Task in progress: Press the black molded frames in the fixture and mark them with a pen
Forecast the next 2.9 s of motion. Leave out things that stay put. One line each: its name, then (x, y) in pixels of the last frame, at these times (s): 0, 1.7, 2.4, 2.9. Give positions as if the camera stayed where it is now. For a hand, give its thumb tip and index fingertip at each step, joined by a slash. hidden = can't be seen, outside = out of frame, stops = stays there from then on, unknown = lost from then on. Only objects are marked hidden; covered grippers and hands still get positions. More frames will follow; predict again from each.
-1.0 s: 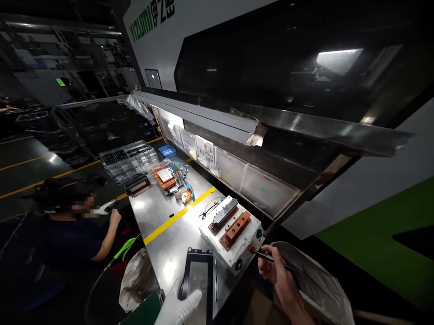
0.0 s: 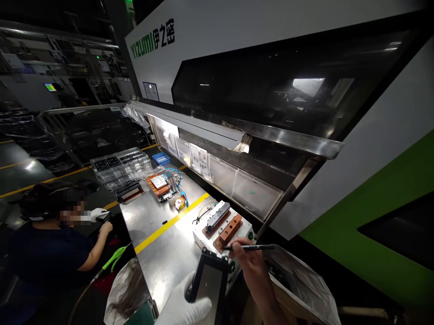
black marker pen: (250, 247) outside outside outside
right hand: (237, 242)/(231, 247) outside outside outside

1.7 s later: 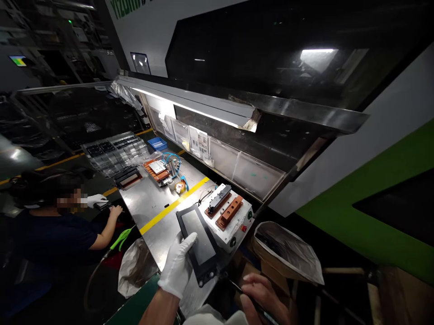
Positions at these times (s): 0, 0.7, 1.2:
black marker pen: (254, 302) (235, 317) (231, 320)
right hand: (245, 295)/(242, 291) (226, 311)/(223, 305) (222, 315)/(218, 311)

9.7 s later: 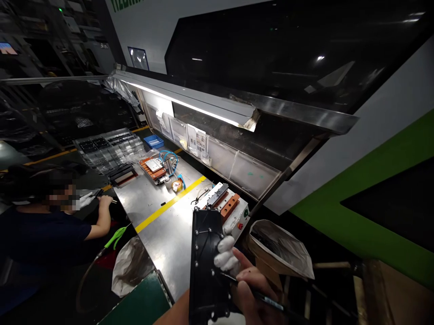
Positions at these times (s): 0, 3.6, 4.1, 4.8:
black molded plastic frame: hidden (167, 243) (165, 221) (165, 221)
black marker pen: (256, 292) hidden hidden (235, 218)

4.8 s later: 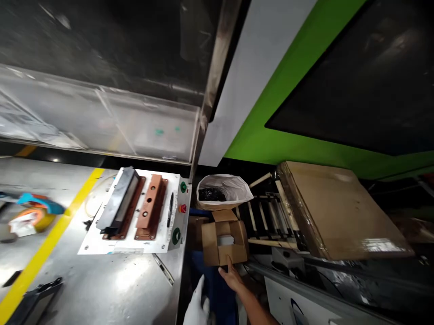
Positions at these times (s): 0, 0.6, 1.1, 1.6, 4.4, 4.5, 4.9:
white packing paper sheets: (226, 239) (226, 239) (227, 258) (225, 255) (215, 225) (214, 222) (216, 228)
open cardboard box: (224, 242) (225, 246) (227, 252) stops
left hand: (206, 300)/(202, 278) (218, 249)/(219, 245) (222, 257)/(223, 246) (218, 242)/(219, 237) (207, 226)/(207, 222) (206, 225)/(206, 221) (216, 230)/(215, 224)
right hand: (222, 268)/(221, 257) (234, 258)/(232, 263) (230, 253)/(229, 252) (227, 247)/(224, 241) (224, 242)/(224, 240) (223, 241)/(223, 240) (225, 238)/(225, 237)

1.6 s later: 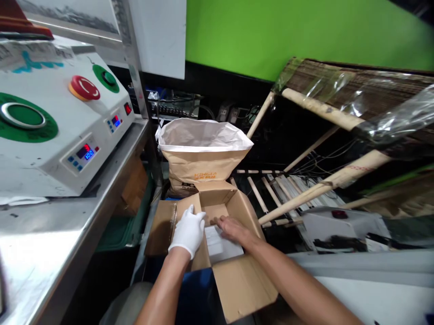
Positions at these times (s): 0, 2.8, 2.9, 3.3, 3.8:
white packing paper sheets: (216, 240) (189, 182) (185, 176) (185, 175) (216, 185)
left hand: (202, 222)/(204, 215) (177, 191)/(179, 189) (173, 187)/(177, 184) (188, 183)/(189, 180) (217, 204)/(222, 188)
right hand: (222, 237)/(218, 229) (218, 232)/(217, 229) (216, 231)/(216, 229) (218, 223)/(218, 222) (224, 192)/(220, 189)

